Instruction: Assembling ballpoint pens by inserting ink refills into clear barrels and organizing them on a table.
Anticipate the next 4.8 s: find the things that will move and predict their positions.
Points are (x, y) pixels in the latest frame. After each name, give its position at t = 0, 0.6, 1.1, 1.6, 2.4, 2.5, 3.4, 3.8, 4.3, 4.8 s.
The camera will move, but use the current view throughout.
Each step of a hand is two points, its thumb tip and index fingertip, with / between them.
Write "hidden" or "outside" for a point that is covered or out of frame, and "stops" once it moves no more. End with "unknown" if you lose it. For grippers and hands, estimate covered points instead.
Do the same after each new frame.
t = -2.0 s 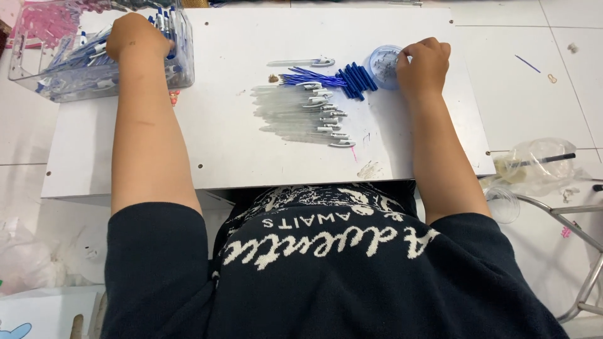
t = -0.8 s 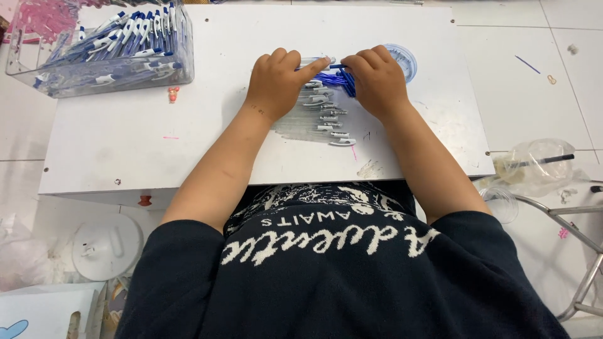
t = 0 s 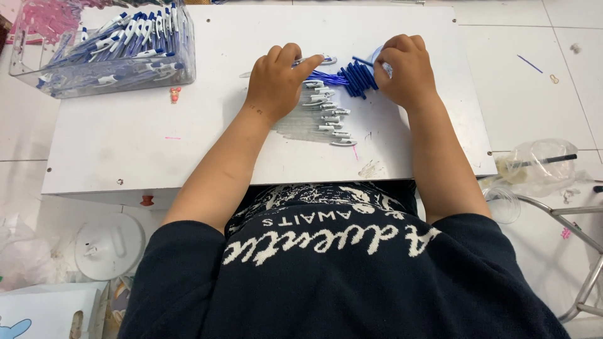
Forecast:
clear pen with white clip: (281, 69) (285, 68) (271, 66) (294, 63) (293, 74) (292, 82) (291, 86) (291, 86) (291, 86) hidden
blue ink refill: hidden (334, 65) (329, 67) (339, 83) (336, 78) hidden hidden hidden hidden hidden
left hand: (288, 74)/(319, 59) (294, 76)/(326, 63) (277, 65)/(307, 45) (318, 69)/(330, 76) (303, 77)/(327, 72) (307, 83)/(327, 73) (169, 9)/(169, 28) (189, 22)/(175, 26) (252, 15)/(264, 11) (303, 76)/(320, 67)
right hand: (377, 63)/(377, 65) (351, 65)/(349, 66) (365, 67)/(358, 65) (328, 85)/(332, 80) (338, 75)/(341, 74) (354, 65)/(357, 64) (395, 51)/(396, 56) (383, 53)/(384, 59) (370, 50)/(372, 36) (349, 67)/(351, 69)

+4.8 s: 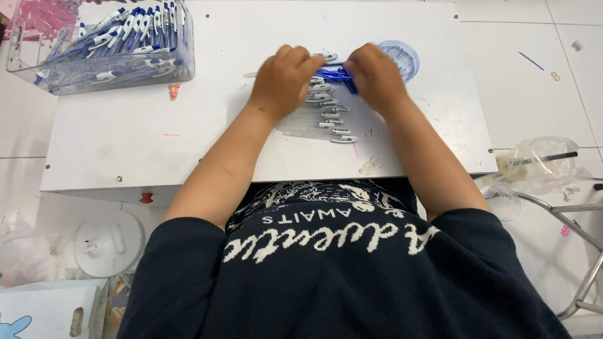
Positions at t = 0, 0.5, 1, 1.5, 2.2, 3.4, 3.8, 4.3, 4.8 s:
clear pen with white clip: (285, 70) (270, 62) (270, 61) (280, 66) (289, 57) (291, 82) stops
blue pen grip: (335, 65) (368, 57) (362, 52) (364, 65) hidden hidden hidden hidden hidden
left hand: (302, 73)/(319, 64) (276, 62)/(297, 59) (294, 63)/(295, 64) (291, 69)/(320, 55) (324, 64)/(330, 72) outside/(171, 4) (185, 20)/(179, 32) (180, 25)/(172, 27) (235, 8)/(228, 17)
right hand: (349, 64)/(351, 66) (385, 55)/(382, 56) (378, 53)/(375, 54) (361, 76)/(366, 68) (330, 77)/(331, 77) (406, 43)/(409, 48) (408, 40)/(409, 44) (427, 33)/(422, 33) (384, 41)/(384, 28)

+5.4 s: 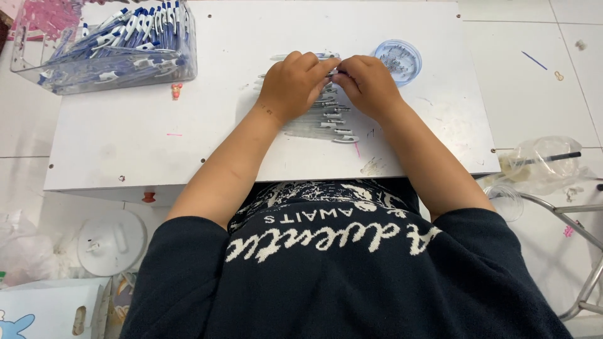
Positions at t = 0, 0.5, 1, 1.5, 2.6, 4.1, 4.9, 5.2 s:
clear pen with white clip: (300, 73) (278, 69) (287, 69) (288, 62) (291, 52) (294, 84) stops
blue ink refill: hidden hidden hidden (331, 71) (338, 73) (348, 96) (340, 77) (340, 77)
left hand: (322, 78)/(334, 63) (294, 66)/(318, 53) (295, 69)/(327, 71) (293, 74)/(329, 70) (307, 60)/(327, 68) (325, 86)/(328, 78) (257, 25)/(259, 29) (152, 3)/outside
right hand: (336, 75)/(342, 76) (372, 60)/(372, 60) (340, 83)/(349, 69) (333, 76)/(333, 76) (329, 74)/(331, 71) (347, 86)/(340, 86) (393, 53)/(389, 52) (398, 55)/(398, 57)

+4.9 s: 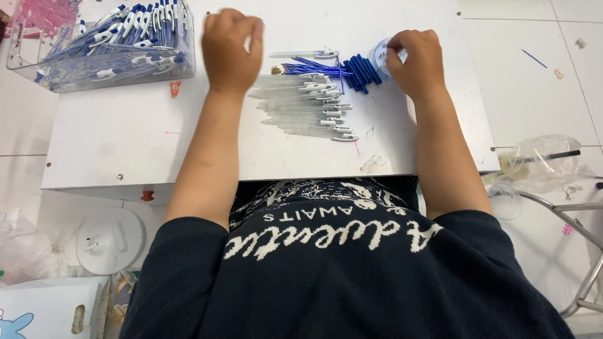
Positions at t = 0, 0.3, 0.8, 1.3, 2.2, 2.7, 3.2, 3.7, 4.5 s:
clear pen with white clip: hidden hidden hidden hidden (292, 73) (287, 75) (275, 72) (280, 70) (277, 59)
blue pen grip: hidden hidden hidden hidden hidden (333, 69) (350, 51) (363, 61) hidden
left hand: (255, 22)/(258, 26) (149, 0)/outside (173, 40)/(137, 28) (298, 14)/(282, 2) (325, 70)/(326, 69) (324, 70)/(324, 68) (311, 62)/(310, 61) (309, 69)/(321, 65) (301, 60)/(319, 59)
right hand: (392, 50)/(389, 50) (398, 52)/(397, 54) (400, 44)/(399, 45) (368, 41)/(371, 29) (337, 69)/(337, 71) (343, 67)/(343, 69) (363, 54)/(364, 51) (363, 71)/(372, 69) (348, 58)/(343, 60)

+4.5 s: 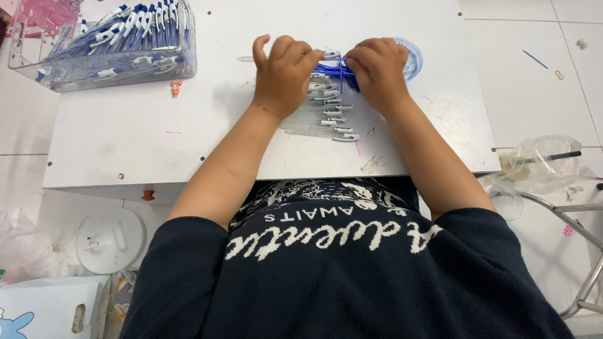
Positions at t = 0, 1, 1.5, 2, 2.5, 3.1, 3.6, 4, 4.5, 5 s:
clear pen with white clip: (278, 59) (287, 51) (288, 46) (292, 68) (295, 71) (295, 71) (295, 71) (295, 71) hidden hidden
blue ink refill: (328, 59) (339, 61) (342, 64) hidden hidden hidden hidden hidden hidden hidden
left hand: (302, 61)/(320, 59) (312, 62)/(332, 67) (321, 56)/(333, 62) (318, 66)/(326, 53) outside (183, 11)/(170, 23) outside/(156, 39) outside/(158, 42) (345, 73)/(340, 32) (336, 89)/(333, 43)
right hand: (349, 59)/(345, 61) (332, 77)/(335, 71) (339, 65)/(336, 64) (400, 48)/(391, 46) (408, 50)/(406, 50) (403, 48)/(399, 49) (400, 46)/(402, 49) (398, 39)/(398, 44) (330, 79)/(325, 68) (322, 92)/(319, 96)

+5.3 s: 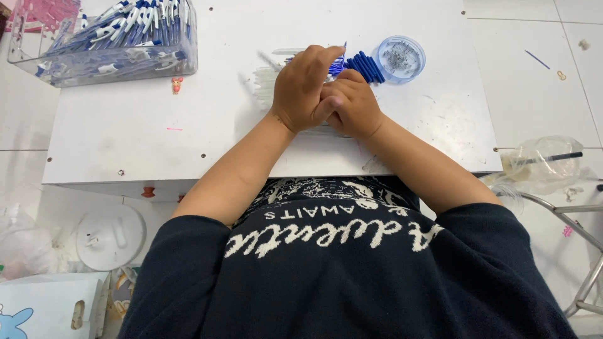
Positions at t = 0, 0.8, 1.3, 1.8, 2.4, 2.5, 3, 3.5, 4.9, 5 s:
clear pen with white clip: (300, 80) (300, 74) (288, 71) (289, 58) (295, 53) (286, 56) (265, 56) (276, 69) (295, 81) (295, 81)
blue pen grip: hidden (346, 63) (377, 56) (383, 61) hidden hidden hidden hidden hidden hidden
left hand: (341, 97)/(342, 52) (334, 70)/(336, 63) (320, 60)/(324, 56) (304, 70)/(332, 63) (320, 66)/(338, 73) (311, 62)/(333, 66) (280, 52)/(304, 41) (297, 64)/(304, 58) (334, 85)/(327, 76) (334, 84)/(327, 76)
right hand: (323, 98)/(319, 98) (362, 59)/(360, 59) (391, 52)/(390, 56) (370, 61)/(376, 59) (338, 71)/(340, 76) (340, 67)/(344, 67) (366, 59)/(358, 56) (361, 51)/(352, 49) (391, 52)/(388, 47) (356, 56)/(365, 62)

